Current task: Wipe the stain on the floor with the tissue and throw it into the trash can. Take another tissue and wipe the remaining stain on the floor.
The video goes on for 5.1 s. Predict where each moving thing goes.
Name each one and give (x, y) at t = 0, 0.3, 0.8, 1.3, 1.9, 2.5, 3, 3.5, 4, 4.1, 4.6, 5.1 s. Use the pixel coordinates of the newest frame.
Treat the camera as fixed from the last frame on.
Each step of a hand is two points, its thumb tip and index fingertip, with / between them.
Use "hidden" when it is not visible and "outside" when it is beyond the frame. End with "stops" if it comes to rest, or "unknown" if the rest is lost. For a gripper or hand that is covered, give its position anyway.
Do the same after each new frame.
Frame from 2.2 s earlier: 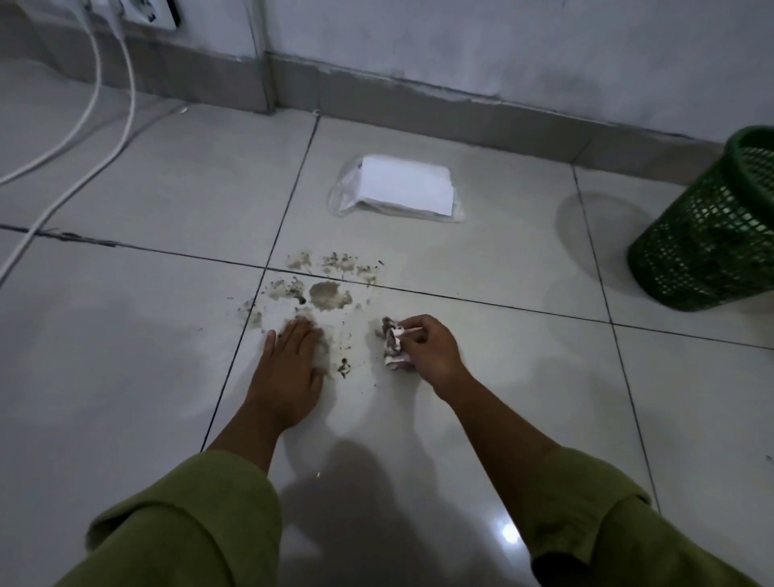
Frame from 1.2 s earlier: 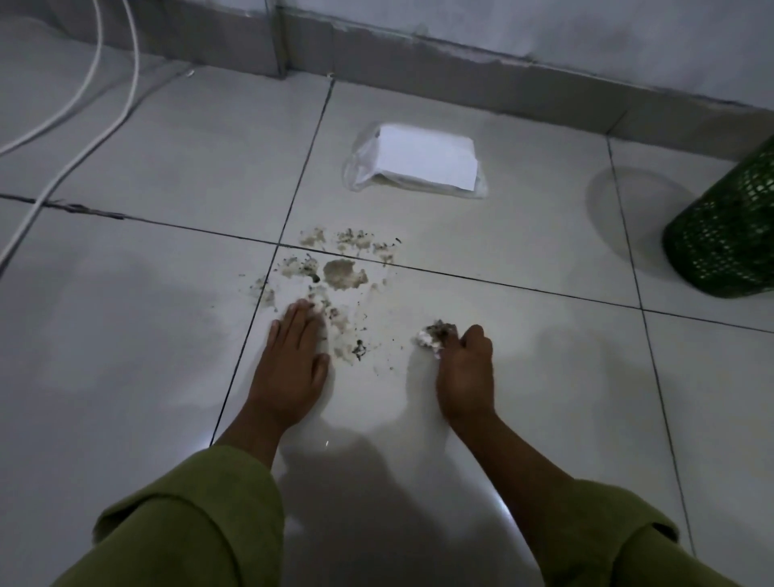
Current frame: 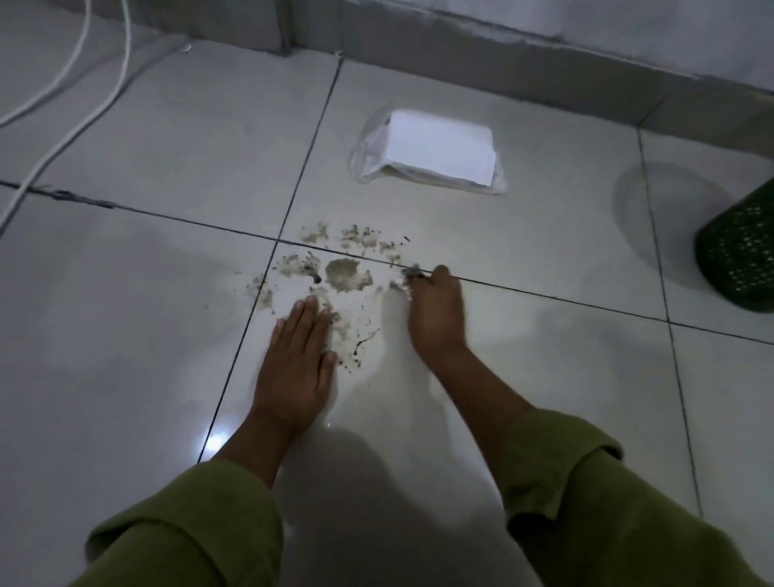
crumpled soiled tissue: (410, 278) (370, 320) (394, 366) (344, 341) (347, 365) (514, 292) outside outside hidden hidden hidden hidden
left hand: (332, 348)/(322, 309) (331, 351)/(322, 306) (394, 366)/(393, 352) (355, 350)/(360, 340) (336, 379)/(344, 374) (509, 288)/(520, 287) outside outside outside outside (499, 199)/(495, 176) (411, 191)/(408, 166)
right hand: (422, 289)/(421, 286) (389, 357)/(377, 339) (450, 336)/(450, 318) (437, 351)/(445, 311) (446, 354)/(458, 310) (638, 278)/(644, 243) outside outside outside outside (626, 192)/(624, 184) (498, 224)/(506, 203)

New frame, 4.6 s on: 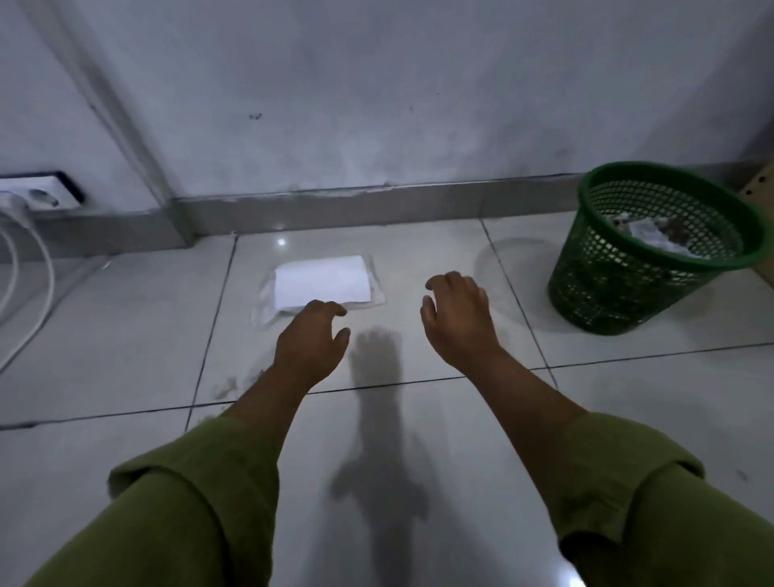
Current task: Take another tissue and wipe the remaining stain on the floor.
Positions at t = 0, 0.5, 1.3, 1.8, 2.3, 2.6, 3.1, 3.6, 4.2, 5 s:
white tissue sheet: (322, 281) (322, 281) (319, 280) (308, 271) (264, 280) (238, 293) (263, 377) (256, 397) (257, 397) (262, 382)
left hand: (347, 327)/(343, 309) (295, 332)/(290, 311) (282, 288)/(282, 289) (260, 247)/(269, 245) (240, 252)/(245, 249) (214, 300)/(215, 300) (225, 411)/(224, 411) (254, 404)/(246, 369) (253, 401)/(255, 365) (276, 344)/(262, 316)
right hand: (431, 298)/(432, 290) (373, 336)/(378, 315) (370, 329)/(376, 303) (361, 324)/(376, 304) (247, 298)/(284, 260) (286, 319)/(285, 302) (301, 418)/(300, 411) (269, 409)/(291, 365) (281, 385)/(300, 355) (333, 300)/(333, 275)

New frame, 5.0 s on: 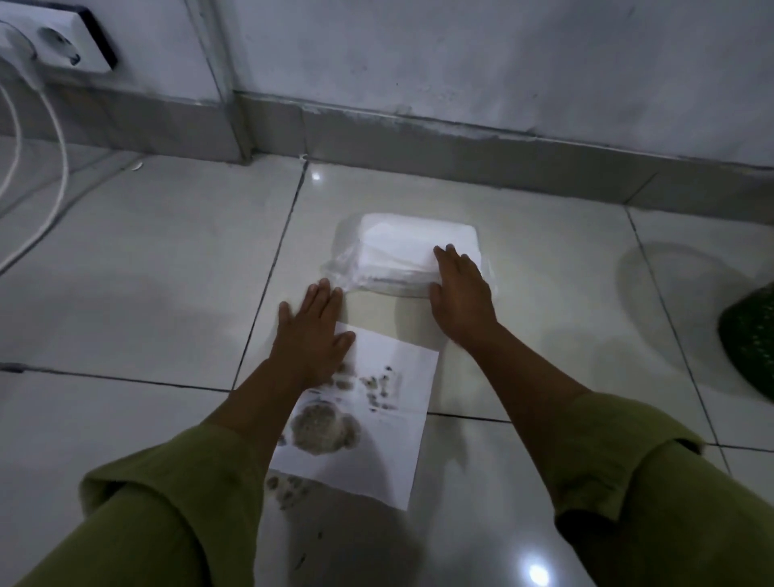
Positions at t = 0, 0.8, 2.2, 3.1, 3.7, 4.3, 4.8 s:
white tissue sheet: (414, 246) (405, 243) (300, 393) (294, 394) (317, 400) (309, 414) (309, 414)
left hand: (350, 327)/(334, 283) (348, 324)/(340, 283) (212, 439)/(200, 395) (235, 426)/(245, 363) (276, 419)/(276, 364) (380, 304)/(364, 276) (369, 267)/(363, 253)
right hand: (436, 283)/(440, 247) (456, 227)/(448, 220) (266, 498)/(282, 477) (257, 440)/(293, 372) (328, 412)/(347, 374) (424, 375)/(437, 331) (415, 360)/(450, 325)

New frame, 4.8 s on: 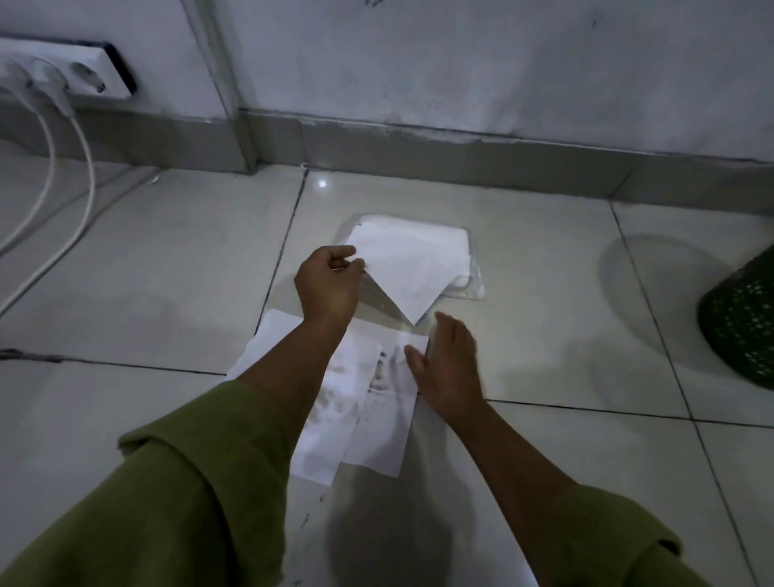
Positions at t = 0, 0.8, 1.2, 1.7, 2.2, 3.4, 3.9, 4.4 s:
white tissue sheet: (408, 266) (297, 319) (296, 382) (291, 395) (302, 397) (295, 400) (268, 412) (271, 399)
left hand: (360, 261)/(354, 249) (242, 334)/(243, 307) (224, 422)/(225, 410) (276, 413)/(262, 362) (286, 412)/(284, 367) (268, 405)/(266, 357) (232, 420)/(230, 368) (196, 410)/(203, 366)
right hand: (405, 345)/(437, 314) (322, 362)/(334, 349) (310, 449)/(300, 394) (277, 419)/(314, 362) (292, 413)/(318, 365) (294, 386)/(326, 342) (259, 440)/(288, 379) (262, 384)/(289, 355)

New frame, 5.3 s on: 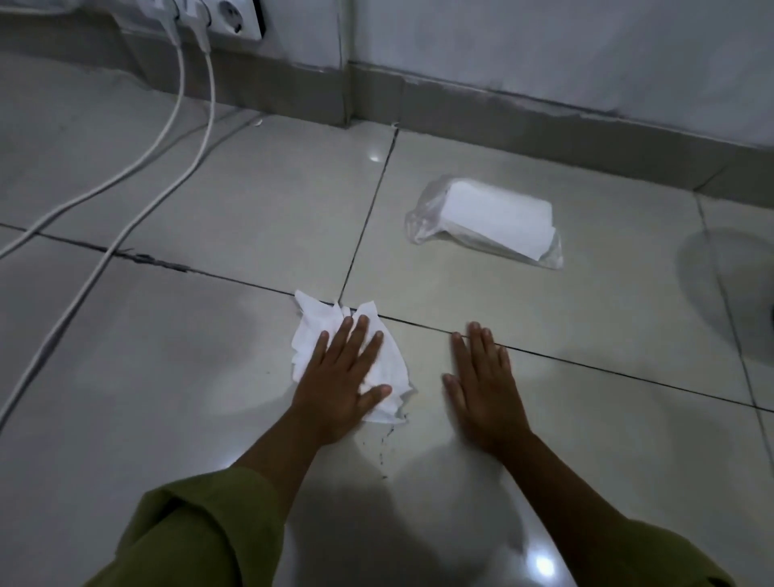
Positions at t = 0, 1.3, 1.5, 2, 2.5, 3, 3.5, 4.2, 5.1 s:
white tissue sheet: (348, 356) (384, 414) (381, 432) (399, 475) (394, 433) (390, 444) (367, 470) (443, 465) (301, 366)
left hand: (387, 382)/(379, 330) (416, 443)/(411, 402) (398, 463)/(411, 419) (402, 500)/(414, 475) (379, 428)/(384, 418) (385, 472)/(386, 460) (364, 495)/(367, 463) (421, 496)/(430, 479) (303, 383)/(298, 383)
right hand: (445, 371)/(458, 333) (462, 373)/(468, 335) (464, 390)/(472, 346) (462, 402)/(471, 360) (460, 408)/(452, 385) (463, 424)/(465, 378) (470, 425)/(476, 379) (487, 426)/(496, 383) (483, 403)/(501, 365)

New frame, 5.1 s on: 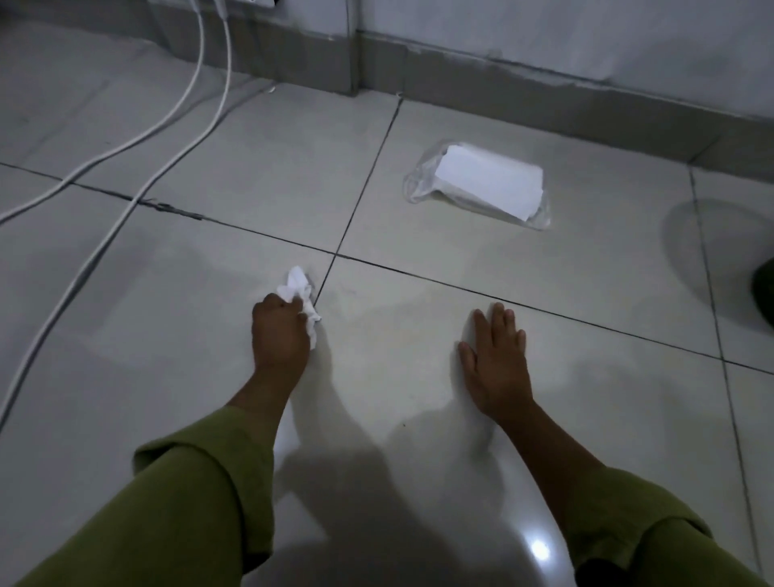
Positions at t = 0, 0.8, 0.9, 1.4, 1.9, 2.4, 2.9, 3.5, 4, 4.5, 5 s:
white tissue sheet: (300, 301) (448, 301) (466, 319) (441, 332) (415, 335) (293, 275) (289, 333) (421, 320) (409, 361) (409, 428) (465, 409)
left hand: (300, 315)/(297, 317) (433, 312)/(439, 311) (455, 333)/(459, 332) (428, 356)/(431, 334) (301, 336)/(287, 310) (243, 334)/(237, 301) (244, 343)/(245, 310) (332, 370)/(336, 329) (336, 371)/(339, 332) (347, 375)/(342, 334) (367, 416)/(363, 365)
right hand: (463, 341)/(482, 310) (498, 337)/(518, 308) (499, 337)/(519, 306) (475, 352)/(486, 321) (408, 365)/(416, 342) (294, 315)/(291, 265) (309, 367)/(291, 342) (442, 355)/(416, 318) (405, 415)/(405, 361) (436, 467)/(407, 440) (458, 440)/(446, 431)

